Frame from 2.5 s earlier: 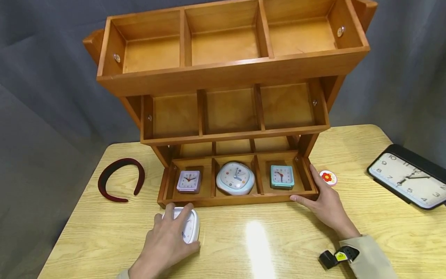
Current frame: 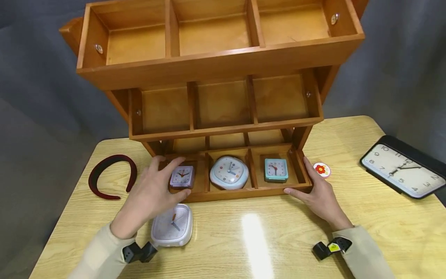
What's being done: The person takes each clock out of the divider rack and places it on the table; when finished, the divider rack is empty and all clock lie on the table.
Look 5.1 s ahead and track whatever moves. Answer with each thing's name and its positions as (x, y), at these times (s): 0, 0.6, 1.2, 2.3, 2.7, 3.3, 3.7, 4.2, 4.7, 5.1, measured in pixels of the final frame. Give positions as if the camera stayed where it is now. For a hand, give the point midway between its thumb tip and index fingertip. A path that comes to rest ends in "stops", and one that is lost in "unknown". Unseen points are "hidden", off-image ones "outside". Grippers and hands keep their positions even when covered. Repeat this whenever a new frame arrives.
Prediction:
small purple square clock: (182, 177) (185, 175) (187, 177) (189, 175) (207, 201) (225, 220) (226, 217) stops
left hand: (190, 173) (196, 171) (196, 178) (197, 175) (215, 198) (231, 217) (234, 214) (238, 215) (237, 168) (237, 174)

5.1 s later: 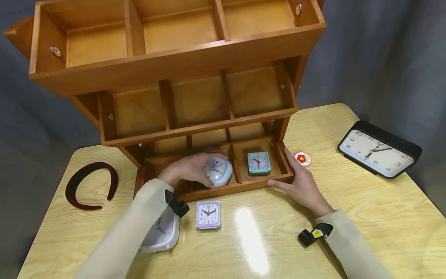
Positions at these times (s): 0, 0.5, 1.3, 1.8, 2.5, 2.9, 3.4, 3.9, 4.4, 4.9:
light blue round alarm clock: (216, 171) (217, 173) (217, 173) (212, 166) (217, 176) (231, 191) (251, 211) (258, 215) stops
left hand: (221, 172) (219, 172) (222, 173) (218, 167) (222, 175) (237, 189) (256, 206) (262, 210) stops

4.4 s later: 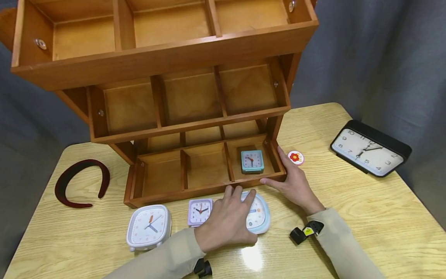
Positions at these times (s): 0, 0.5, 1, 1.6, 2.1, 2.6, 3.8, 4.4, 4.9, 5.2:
small teal square clock: (252, 161) (252, 161) (252, 161) (252, 161) (252, 161) (252, 161) (253, 160) (245, 160) (222, 174) (203, 183)
left hand: (254, 208) (254, 208) (255, 209) (258, 211) (254, 177) (256, 156) (259, 161) (252, 161) (230, 173) (211, 183)

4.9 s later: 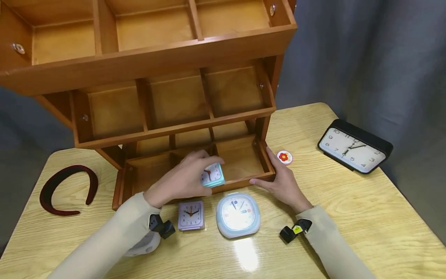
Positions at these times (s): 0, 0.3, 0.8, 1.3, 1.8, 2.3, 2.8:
small teal square clock: (212, 175) (193, 186) (170, 201) (114, 217) (82, 239) (90, 242) (95, 242)
left hand: (219, 174) (200, 185) (178, 197) (130, 210) (99, 231) (104, 235) (110, 236)

